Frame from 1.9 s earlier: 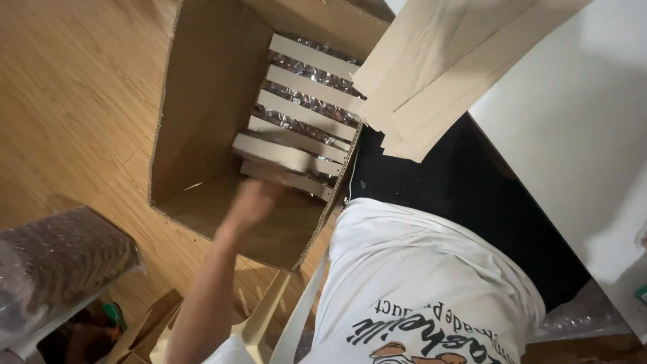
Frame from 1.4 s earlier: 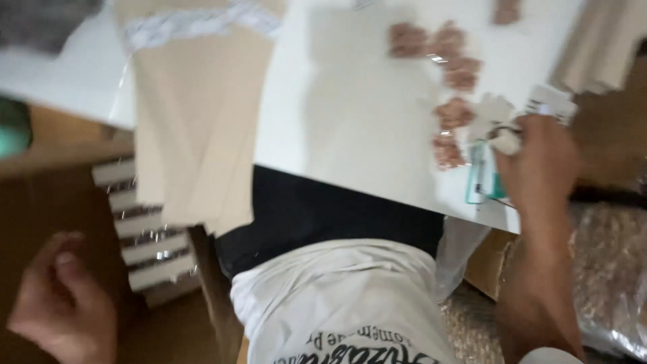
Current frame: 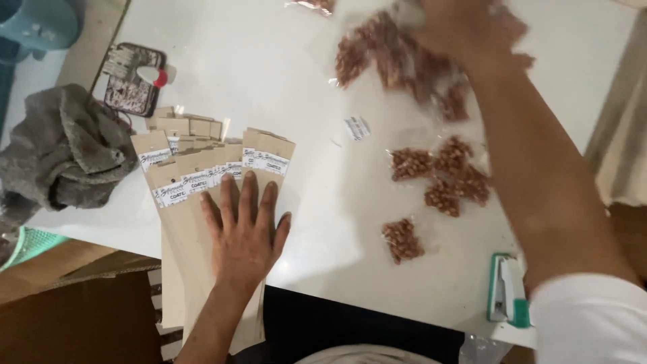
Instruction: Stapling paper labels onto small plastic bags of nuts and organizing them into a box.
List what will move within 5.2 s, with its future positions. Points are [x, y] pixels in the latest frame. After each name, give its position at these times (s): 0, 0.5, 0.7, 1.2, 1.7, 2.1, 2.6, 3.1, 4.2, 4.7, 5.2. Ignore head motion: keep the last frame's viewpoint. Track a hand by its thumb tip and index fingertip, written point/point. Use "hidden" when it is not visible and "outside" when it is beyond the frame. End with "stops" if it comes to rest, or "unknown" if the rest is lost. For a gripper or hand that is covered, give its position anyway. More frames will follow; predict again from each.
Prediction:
beige stapler: [419, 90] [323, 98] [290, 100] [443, 259] [357, 341] [381, 321] [368, 325] [388, 337] [341, 250] [349, 250] [359, 236]
labeled cardboard strip: hidden hidden hidden hidden [228, 257] [215, 209] [308, 219] [293, 219] [220, 164] [208, 164] [208, 147]
small bag of nuts: [402, 241] [402, 241] [402, 241] [402, 241] [402, 241] [367, 267] [326, 297] [317, 293] [287, 255] [283, 246] [280, 235]
left hand: [291, 214]/[272, 178] [287, 210]/[270, 180] [289, 214]/[272, 182] [277, 248]/[264, 224] [240, 344]/[210, 329] [236, 339]/[245, 325] [320, 361]/[336, 337] [309, 362]/[322, 341] [266, 281]/[269, 286] [260, 260]/[269, 268] [263, 250]/[268, 235]

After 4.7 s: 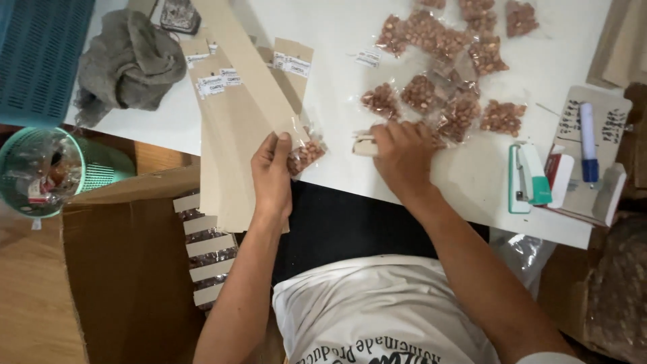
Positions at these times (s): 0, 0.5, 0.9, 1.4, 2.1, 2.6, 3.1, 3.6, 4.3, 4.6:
beige stapler: [366, 144] [373, 120] [375, 110] [394, 63] [420, 125] [423, 73] [433, 66] [401, 86] [491, 73] [427, 86]
labeled cardboard strip: [243, 56] [242, 50] [329, 40] [347, 37] [353, 52] [367, 51] [331, 42] [353, 35] [354, 42] [363, 46]
small bag of nuts: hidden hidden hidden [441, 135] [377, 162] [387, 150] hidden hidden hidden hidden
left hand: [285, 135]/[293, 144] [288, 132]/[292, 130] [305, 124]/[334, 130] [347, 131]/[344, 153] [352, 124]/[353, 125] [369, 128]/[363, 154] [355, 118]/[348, 112] [361, 110]/[367, 121] [365, 107]/[369, 107] [355, 102]/[369, 109]
right hand: [380, 134]/[376, 134] [377, 121]/[381, 115] [361, 120]/[368, 111] [385, 44]/[379, 89] [396, 137]/[400, 129] [396, 65]/[392, 92] [450, 77]/[450, 56] [379, 100]/[391, 101] [485, 83]/[498, 66] [406, 104]/[405, 96]

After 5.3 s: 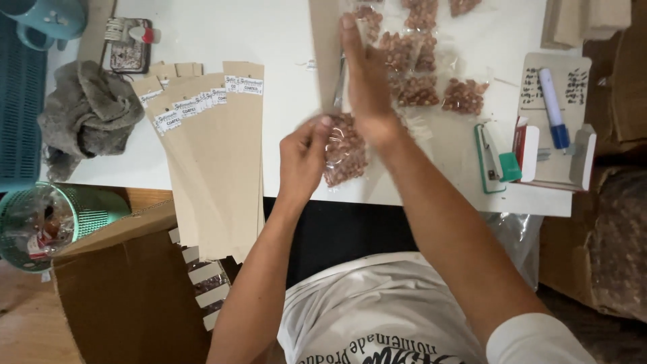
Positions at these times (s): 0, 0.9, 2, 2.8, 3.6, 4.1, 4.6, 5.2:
beige stapler: [344, 66] [335, 72] [327, 136] [321, 19] [333, 135] [327, 41] [397, 163] [377, 130]
labeled cardboard strip: [327, 56] [290, 62] [297, 55] [305, 58] [292, 63] [329, 84] [275, 94] [293, 90]
left hand: [325, 121]/[339, 130] [305, 108]/[317, 122] [276, 87]/[304, 82] [306, 109]/[313, 94] [287, 85]/[305, 99] [326, 113]/[330, 124] [249, 82]/[259, 98] [272, 92]/[287, 99]
right hand: [335, 33]/[344, 72] [319, 87]/[324, 77] [316, 99]/[315, 103] outside/[308, 41] [305, 128]/[316, 112] outside/[315, 56] [386, 157]/[360, 153] [346, 156]/[352, 133]

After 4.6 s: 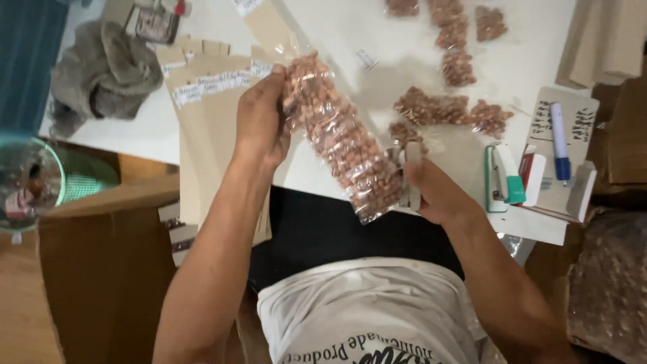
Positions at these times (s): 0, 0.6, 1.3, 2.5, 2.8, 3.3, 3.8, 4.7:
beige stapler: [411, 172] [399, 138] [406, 112] [382, 29] [426, 44] [379, 18] [373, 26] [578, 190]
labeled cardboard strip: [306, 86] [321, 87] [330, 89] [369, 92] [347, 96] [356, 92] [366, 100] [240, 123]
left hand: [282, 70]/[290, 87] [301, 85]/[313, 94] [316, 88]/[317, 85] [360, 89]/[364, 76] [327, 67]/[326, 82] [332, 52]/[341, 76] [356, 88]/[365, 72] [222, 120]/[235, 123]
right hand: [404, 164]/[375, 158] [365, 158]/[372, 137] [413, 130]/[422, 101] outside/[380, 32] [442, 48]/[439, 31] [353, 29]/[364, 20] outside/[364, 9] [602, 160]/[586, 179]

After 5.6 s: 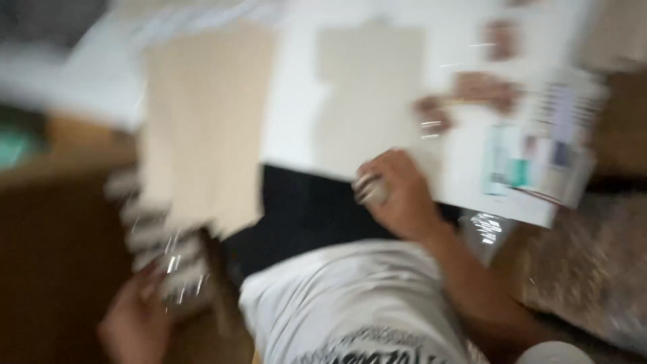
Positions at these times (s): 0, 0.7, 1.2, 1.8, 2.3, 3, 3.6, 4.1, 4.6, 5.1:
beige stapler: [371, 189] [491, 6] outside outside outside [383, 141] [513, 46] [499, 39] [470, 47] outside
labeled cardboard strip: hidden [269, 37] [269, 37] [269, 37] [269, 37] [250, 91] outside outside outside outside
small bag of nuts: hidden [429, 80] [429, 80] [429, 80] [429, 80] [389, 93] [450, 53] [458, 34] [400, 102] [375, 89]
left hand: [169, 286]/[167, 262] [307, 88]/[290, 44] [310, 67]/[292, 17] [311, 68]/[289, 26] [300, 80]/[286, 37] [240, 178]/[220, 172] [306, 79]/[316, 80] [339, 58]/[335, 74] [401, 41]/[418, 49] [373, 43]/[374, 54]
right hand: [375, 182]/[376, 168] [481, 11]/outside outside outside outside [403, 127]/[394, 121] [482, 56]/[498, 37] [508, 43]/[510, 24] [430, 52]/[457, 56] [424, 3]/outside

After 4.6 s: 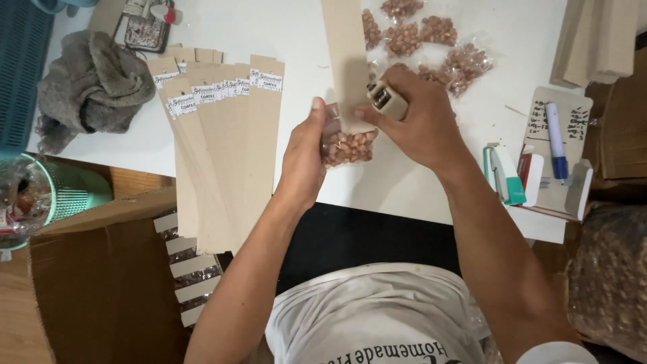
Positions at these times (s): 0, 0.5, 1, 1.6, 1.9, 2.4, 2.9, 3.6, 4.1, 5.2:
beige stapler: [387, 100] [390, 56] outside [349, 78] [373, 68] [374, 106] [445, 96] [360, 79] [408, 76] [433, 86]
labeled cardboard strip: [344, 35] [298, 31] [202, 34] [279, 28] [288, 26] [362, 39] [294, 30] [338, 36] [275, 34] [308, 49]
small bag of nuts: [349, 147] [321, 141] [258, 147] hidden hidden hidden hidden hidden hidden hidden
small bag of nuts: [357, 74] [357, 74] [339, 103] [315, 143] [321, 137] [330, 152] [328, 145] hidden hidden hidden
small bag of nuts: hidden hidden hidden hidden hidden [422, 120] [379, 147] [345, 146] [319, 147] hidden
small bag of nuts: hidden hidden hidden hidden hidden [408, 76] [408, 76] [408, 76] [338, 108] [342, 151]
left hand: [330, 105]/[354, 106] [308, 110]/[313, 117] [238, 123]/[248, 131] [289, 108]/[302, 107] [305, 109]/[316, 102] [349, 151]/[341, 123] [320, 121]/[331, 122] [338, 129]/[347, 132] [302, 117]/[298, 109] [326, 120]/[321, 133]
right hand: [357, 108]/[381, 107] [360, 70]/[373, 60] outside [312, 97]/[321, 89] [336, 82]/[339, 81] [390, 69]/[365, 103] [396, 119]/[401, 115] [366, 32]/[350, 82] [373, 86]/[371, 90] [421, 91]/[435, 89]

